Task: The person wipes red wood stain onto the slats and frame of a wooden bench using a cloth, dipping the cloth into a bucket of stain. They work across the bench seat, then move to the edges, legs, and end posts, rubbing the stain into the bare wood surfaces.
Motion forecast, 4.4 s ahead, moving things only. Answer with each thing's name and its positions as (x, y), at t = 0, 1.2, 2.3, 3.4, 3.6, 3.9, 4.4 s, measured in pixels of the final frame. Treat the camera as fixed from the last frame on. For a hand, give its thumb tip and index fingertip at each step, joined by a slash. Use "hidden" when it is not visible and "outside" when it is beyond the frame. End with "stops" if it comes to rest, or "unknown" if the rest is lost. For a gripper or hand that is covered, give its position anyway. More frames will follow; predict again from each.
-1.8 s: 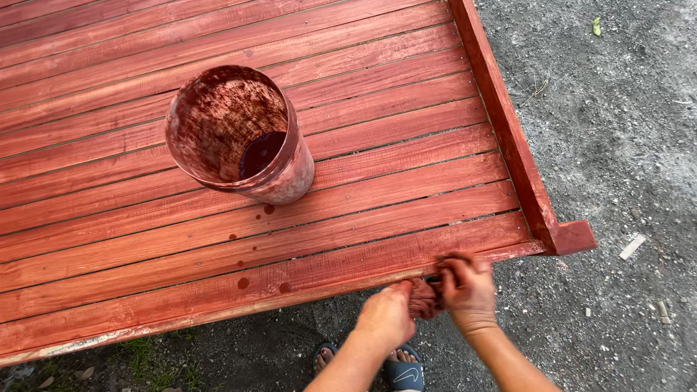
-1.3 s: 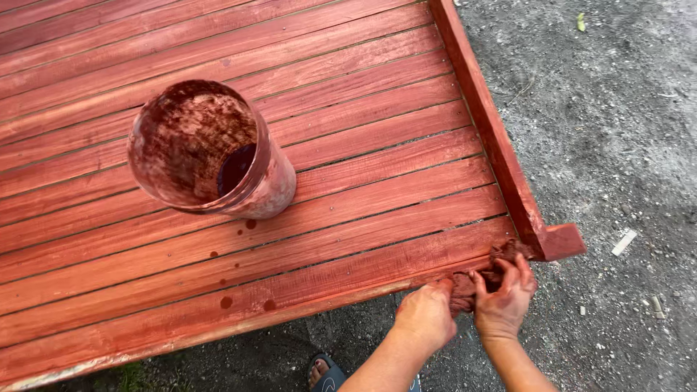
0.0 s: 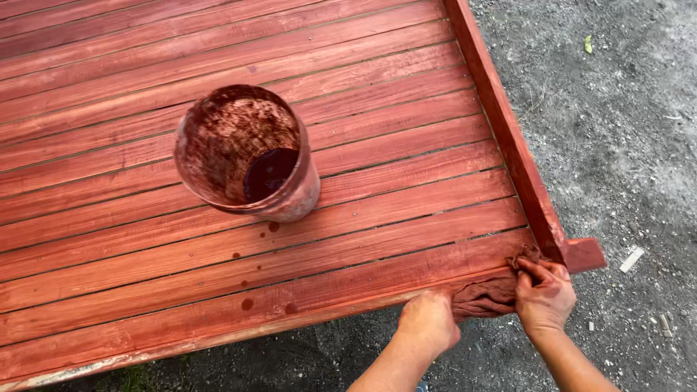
red-stained cloth: (490, 294) (194, 367) (211, 351) (148, 371) (120, 376) (88, 380) (151, 375)
left hand: (447, 321)/(447, 302) (157, 390)/(167, 360) (163, 362)/(169, 352) (88, 390)/(108, 370) outside/(94, 364) (53, 388)/(71, 365) outside/(122, 371)
right hand: (523, 270)/(522, 262) (219, 337)/(211, 327) (249, 327)/(242, 322) (195, 340)/(189, 323) (158, 353)/(150, 336) (97, 376)/(87, 355) (192, 348)/(179, 334)

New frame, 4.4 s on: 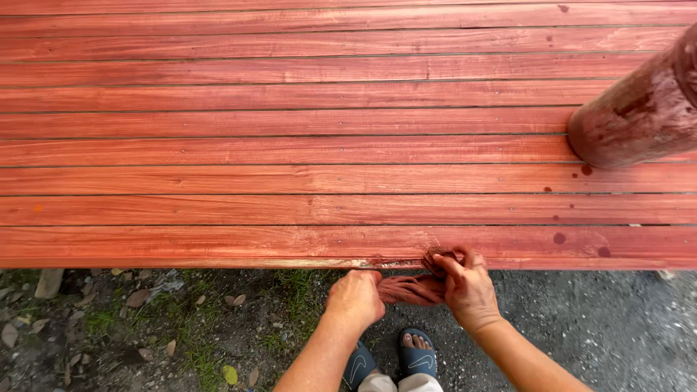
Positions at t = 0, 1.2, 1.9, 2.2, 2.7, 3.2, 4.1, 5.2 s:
red-stained cloth: (414, 289) (358, 277) (382, 282) (358, 282) (391, 291) (348, 289) (434, 278) (185, 289)
left hand: (372, 295)/(379, 279) (329, 276)/(332, 261) (345, 288)/(348, 267) (335, 289)/(334, 270) (355, 292)/(358, 275) (320, 292)/(323, 272) (392, 286)/(390, 277) (155, 306)/(155, 292)
right hand: (451, 273)/(439, 257) (366, 272)/(368, 259) (404, 275)/(405, 254) (358, 287)/(373, 266) (418, 275)/(416, 262) (347, 287)/(362, 267) (470, 262)/(474, 246) (211, 264)/(211, 253)

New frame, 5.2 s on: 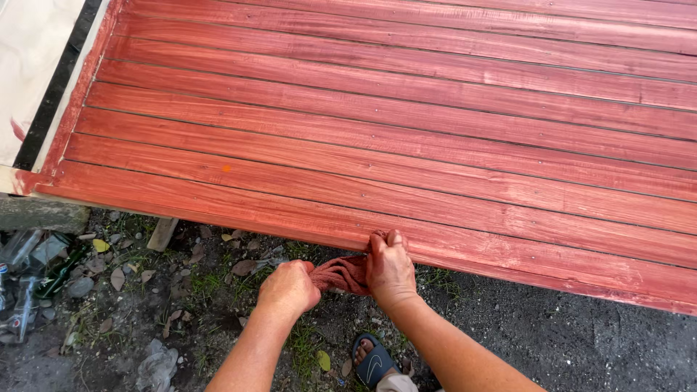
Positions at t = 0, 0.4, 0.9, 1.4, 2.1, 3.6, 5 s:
red-stained cloth: (344, 273) (425, 288) (505, 298) (396, 277) (218, 249) (78, 217) (41, 212)
left hand: (319, 284)/(312, 270) (391, 295)/(391, 281) (464, 299)/(459, 288) (365, 272)/(360, 267) (195, 264)/(193, 255) (63, 249)/(67, 238) (11, 250)/(25, 234)
right hand: (370, 252)/(370, 242) (457, 270)/(457, 254) (543, 288)/(558, 273) (423, 262)/(429, 244) (236, 221)/(240, 202) (104, 177)/(116, 165) (57, 173)/(69, 169)

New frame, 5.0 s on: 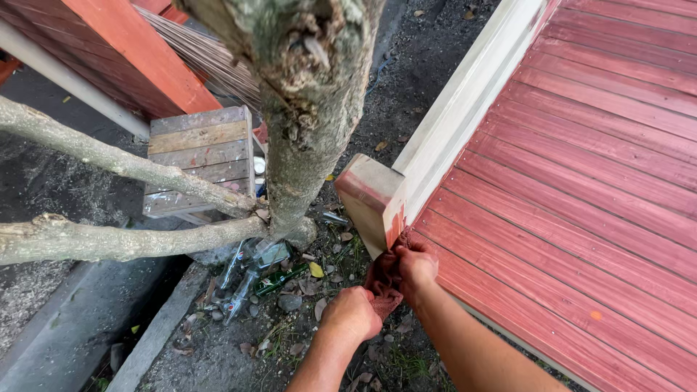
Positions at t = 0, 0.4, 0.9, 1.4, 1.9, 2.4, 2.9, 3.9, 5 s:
red-stained cloth: (383, 278) (382, 264) (394, 262) (396, 248) (393, 230) (390, 222) (350, 214) (354, 203) (369, 204)
left hand: (374, 316)/(372, 297) (372, 310)/(362, 281) (400, 283)/(392, 263) (397, 283)/(378, 255) (394, 267)/(370, 245) (374, 267)/(352, 248) (358, 233)/(346, 230) (376, 227)/(357, 216) (389, 232)/(370, 223)
right hand: (397, 243)/(402, 239) (404, 225)/(408, 216) (369, 190)/(361, 168) (376, 196)/(362, 183) (345, 152)/(334, 139) (410, 146)/(403, 136) (371, 205)/(354, 186) (328, 150)/(326, 132) (350, 141)/(348, 141)

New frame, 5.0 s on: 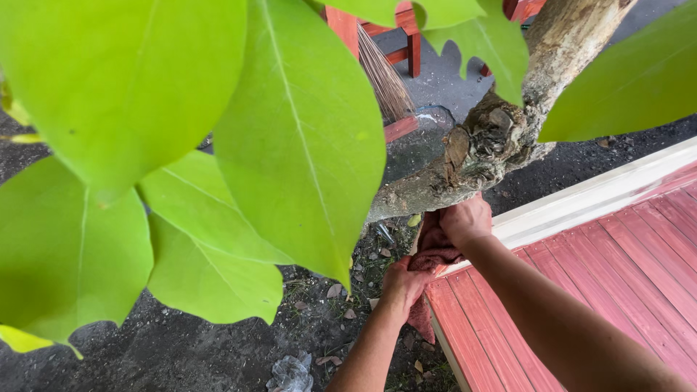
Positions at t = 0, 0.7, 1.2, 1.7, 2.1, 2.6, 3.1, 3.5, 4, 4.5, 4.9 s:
red-stained cloth: (432, 248) (447, 259) (437, 269) (430, 280) (444, 274) (429, 277) (443, 262) (438, 264) (446, 255) (438, 271) (434, 272)
left hand: (435, 275)/(424, 261) (434, 292)/(430, 276) (430, 300)/(423, 285) (430, 301)/(424, 288) (436, 303)/(433, 288) (423, 303)/(419, 287) (417, 273)/(410, 259) (419, 274)/(416, 259) (431, 251)/(429, 238) (428, 266)/(423, 249) (423, 267)/(421, 253)
right hand: (447, 202)/(446, 200) (467, 226)/(469, 220) (464, 257)/(468, 247) (450, 243)/(445, 239) (483, 246)/(469, 241) (455, 242)/(440, 238) (486, 250)/(491, 248) (476, 250)/(486, 246) (474, 256)/(481, 251) (453, 277)/(460, 272) (444, 279)/(451, 280)

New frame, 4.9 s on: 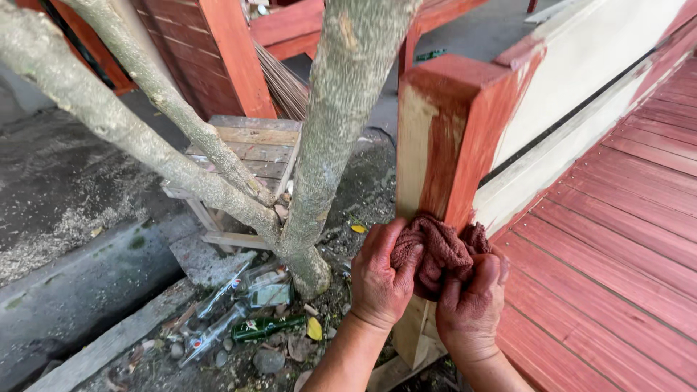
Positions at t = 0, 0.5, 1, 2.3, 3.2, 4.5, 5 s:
red-stained cloth: (436, 250) (424, 274) (419, 281) (413, 250) (444, 97) (426, 183) (420, 202)
left hand: (417, 244)/(404, 220) (408, 264)/(398, 241) (374, 258)/(389, 267) (437, 259)/(433, 223) (476, 122)/(439, 73) (459, 190)/(444, 152) (460, 194)/(445, 155)
right hand: (456, 260)/(466, 259) (455, 272)/(461, 265) (464, 260)/(468, 253) (478, 257)/(479, 263) (457, 254)/(464, 258) (487, 252)/(481, 255) (499, 258)/(490, 240)

